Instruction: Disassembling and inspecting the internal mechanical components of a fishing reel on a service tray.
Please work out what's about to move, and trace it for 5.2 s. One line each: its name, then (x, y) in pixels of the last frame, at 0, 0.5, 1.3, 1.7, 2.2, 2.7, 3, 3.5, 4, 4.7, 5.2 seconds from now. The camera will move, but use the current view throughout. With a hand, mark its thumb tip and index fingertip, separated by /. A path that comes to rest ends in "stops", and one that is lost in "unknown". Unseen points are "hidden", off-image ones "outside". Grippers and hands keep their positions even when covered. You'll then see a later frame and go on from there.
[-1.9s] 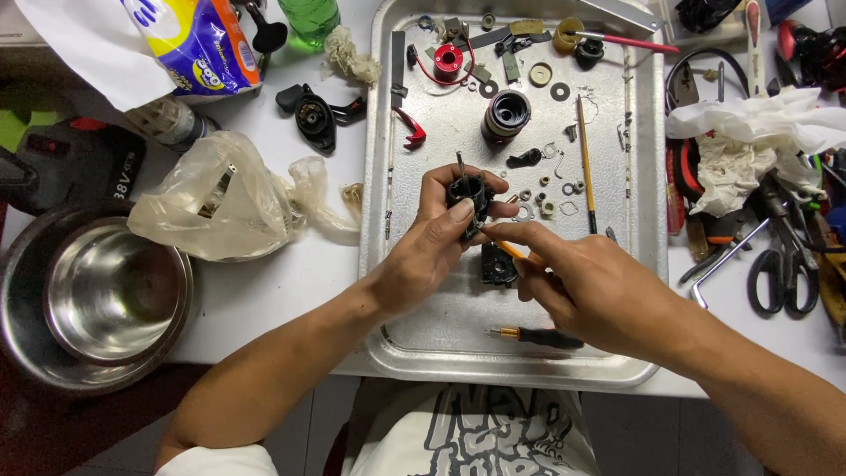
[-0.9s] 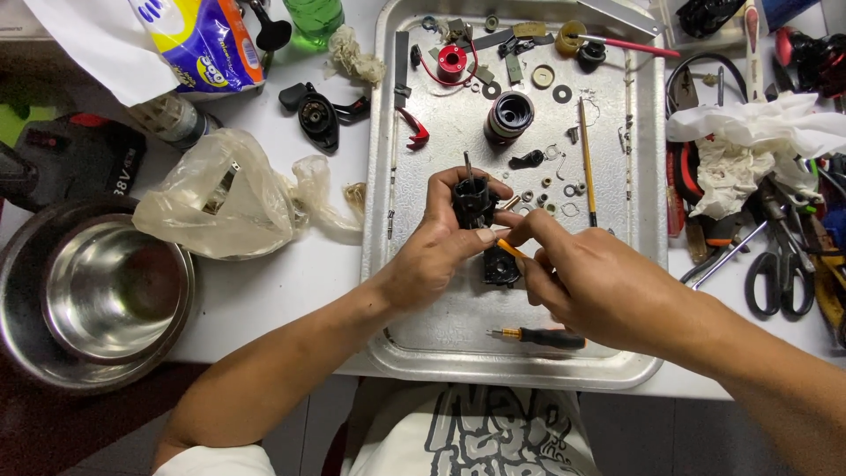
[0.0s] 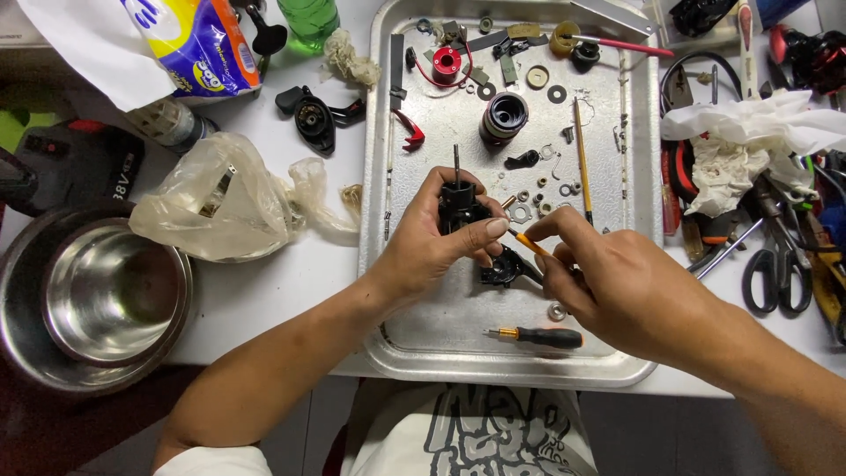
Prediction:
black fishing reel body with shaft: (459, 208) (450, 205) (447, 200) (442, 197) (445, 196) (462, 210) (465, 215) (474, 223) (480, 232) stops
yellow and white screwdriver: (542, 251) (565, 247) (655, 215) (680, 165) (683, 131) (661, 212) (651, 214) (644, 229) stops
left hand: (500, 225)/(477, 195) (495, 221)/(473, 194) (491, 221)/(469, 184) (485, 218)/(468, 178) (486, 217)/(469, 177) (500, 244)/(489, 196) (500, 250)/(491, 198) (505, 261)/(502, 212) (512, 274)/(511, 222) stops
right hand: (538, 270)/(531, 243) (554, 263)/(542, 228) (657, 252)/(631, 213) (678, 229)/(685, 176) (687, 181)/(698, 136) (698, 211)/(753, 149) (687, 215)/(739, 152) (672, 240)/(722, 160) (670, 232)/(703, 155) (667, 231)/(705, 156) (670, 227)/(710, 153)

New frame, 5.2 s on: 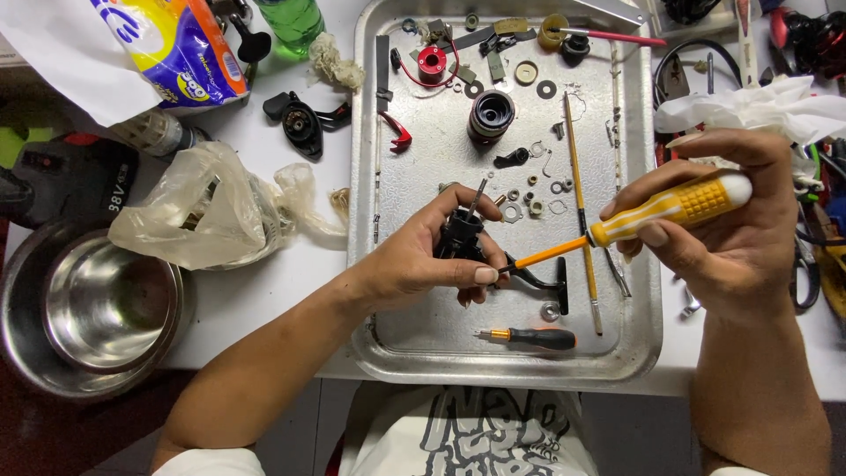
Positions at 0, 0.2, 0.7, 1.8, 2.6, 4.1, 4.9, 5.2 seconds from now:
black fishing reel body with shaft: (460, 234) (459, 228) (457, 214) (459, 213) (458, 214) (454, 211) (449, 205) (446, 204)
yellow and white screwdriver: (620, 229) (627, 224) (631, 207) (559, 236) (539, 246) (521, 249) (528, 240) (532, 241)
left hand: (488, 276)/(495, 220) (478, 244)/(490, 205) (473, 259)/(475, 168) (467, 251)/(474, 174) (487, 256)/(476, 178) (467, 251)/(467, 178) (449, 253)/(457, 165) (456, 255)/(456, 166)
right hand: (650, 228)/(689, 151) (658, 225)/(705, 147) (663, 212)/(720, 129) (567, 251)/(613, 189) (542, 268)/(567, 214) (544, 282)/(603, 245) (559, 264)/(595, 211) (530, 270)/(631, 248)

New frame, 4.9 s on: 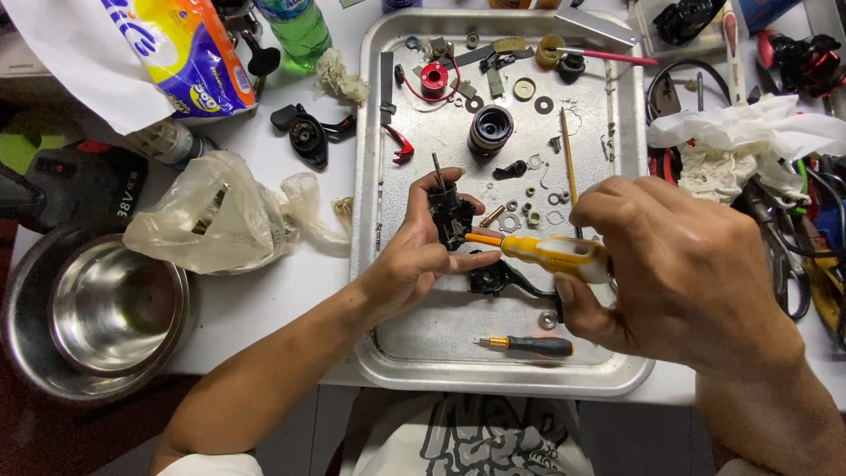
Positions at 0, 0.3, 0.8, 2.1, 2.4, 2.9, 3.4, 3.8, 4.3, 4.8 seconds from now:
black fishing reel body with shaft: (449, 216) (447, 215) (444, 210) (440, 209) (439, 209) (439, 206) stops
yellow and white screwdriver: (526, 249) (530, 250) (524, 242) (523, 240) (519, 243) (520, 235) (514, 234) stops
left hand: (450, 262)/(458, 178) (456, 264)/(457, 179) (449, 259)/(450, 174) (436, 252)/(445, 170) (435, 252)/(444, 169) (433, 250)/(442, 170) (433, 247)/(440, 168) (436, 240)/(437, 165) (428, 199)/(436, 162) (423, 193)/(437, 160)
right hand: (556, 272)/(589, 222) (528, 278)/(624, 257) (534, 272)/(611, 237) (537, 266)/(598, 236) (523, 263)/(617, 261) (535, 255)/(604, 242) (547, 255)/(576, 229) (544, 259)/(569, 215) (542, 243)/(577, 223) (526, 251)/(585, 243)

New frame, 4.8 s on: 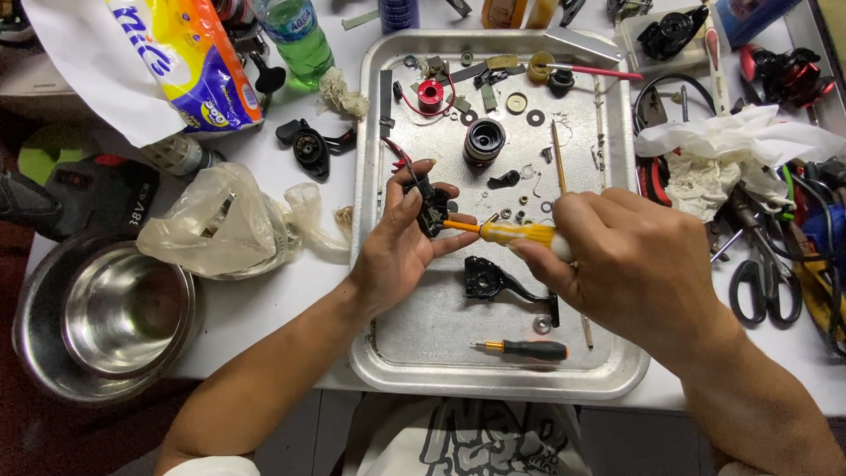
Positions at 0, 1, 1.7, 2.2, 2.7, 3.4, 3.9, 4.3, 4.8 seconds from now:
yellow and white screwdriver: (501, 233) (499, 229) (491, 225) (491, 228) (492, 227) (491, 247) (482, 243) (491, 243) (504, 234)
left hand: (417, 198)/(432, 168) (414, 197)/(429, 169) (413, 195)/(428, 169) (410, 193)/(429, 169) (409, 193)/(427, 168) (413, 199)/(431, 174) (413, 205)/(427, 174) (414, 207)/(428, 175) (403, 189)/(415, 166)
right hand: (514, 251)/(571, 243) (529, 231)/(582, 223) (535, 232)/(569, 210) (522, 243)/(564, 222) (525, 239)/(562, 220) (497, 266)/(505, 245) (491, 264)/(500, 244) (493, 264)/(501, 243) (514, 254)/(523, 218)

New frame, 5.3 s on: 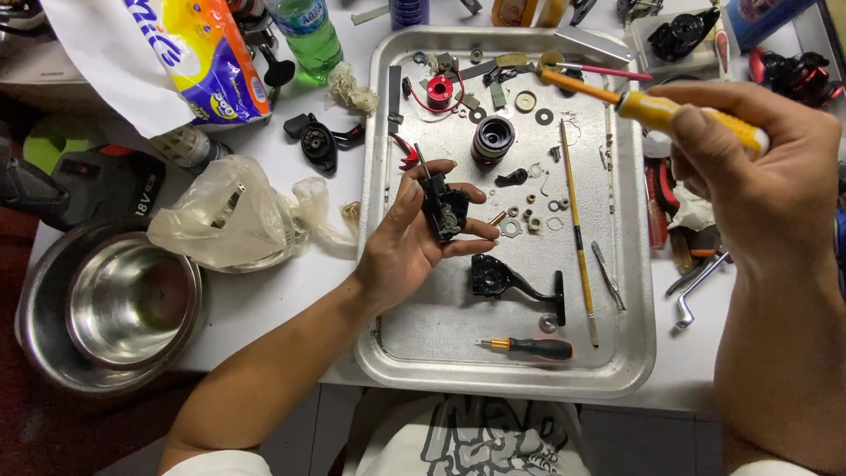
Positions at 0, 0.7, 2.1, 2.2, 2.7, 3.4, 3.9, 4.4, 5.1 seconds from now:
black fishing reel body with shaft: (444, 208) (446, 213) (430, 220) (433, 224) (449, 235) (474, 251) (477, 257) (477, 257) (472, 263)
yellow and white screwdriver: (648, 110) (653, 73) hidden hidden (438, 295) stops
left hand: (417, 191)/(451, 168) (416, 194)/(456, 168) (423, 249)/(445, 156) (425, 269)/(448, 159) (443, 283)/(463, 166) (479, 291)/(483, 181) (475, 291)/(491, 192) (467, 300)/(500, 196) (460, 302)/(512, 204)
right hand: (678, 113)/(661, 94) (664, 105)/(649, 86) (428, 311)/(424, 264) (426, 311)/(431, 276) (488, 264)/(480, 243) (488, 271)/(497, 262) (488, 278)/(503, 273) (487, 277)/(493, 269) (486, 286)/(503, 283)

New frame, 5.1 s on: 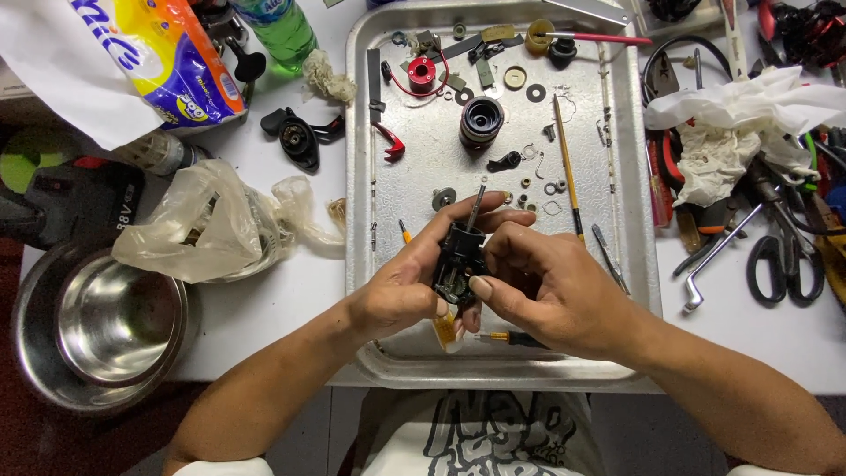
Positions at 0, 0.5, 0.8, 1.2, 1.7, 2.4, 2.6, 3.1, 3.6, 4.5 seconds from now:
black fishing reel body with shaft: (459, 263) (457, 263) (458, 263) (460, 258) (486, 238) (501, 235) (494, 220) (512, 183) (481, 219) (554, 192)
left hand: (446, 307)/(499, 197) (448, 304)/(499, 196) (448, 306)/(499, 196) (447, 304)/(493, 189) (457, 295)/(484, 182) (468, 231)/(487, 202) (463, 228)/(476, 197) (351, 195)/(347, 120) (319, 191)/(353, 131) (495, 300)/(502, 237)
right hand: (476, 286)/(495, 281) (470, 289)/(494, 288) (470, 290)/(492, 287) (480, 270)/(497, 277) (507, 225)/(508, 232) (520, 209)/(501, 195) (498, 249)/(494, 172) (504, 218)/(513, 156) (482, 245)/(479, 193) (549, 218)/(557, 168)

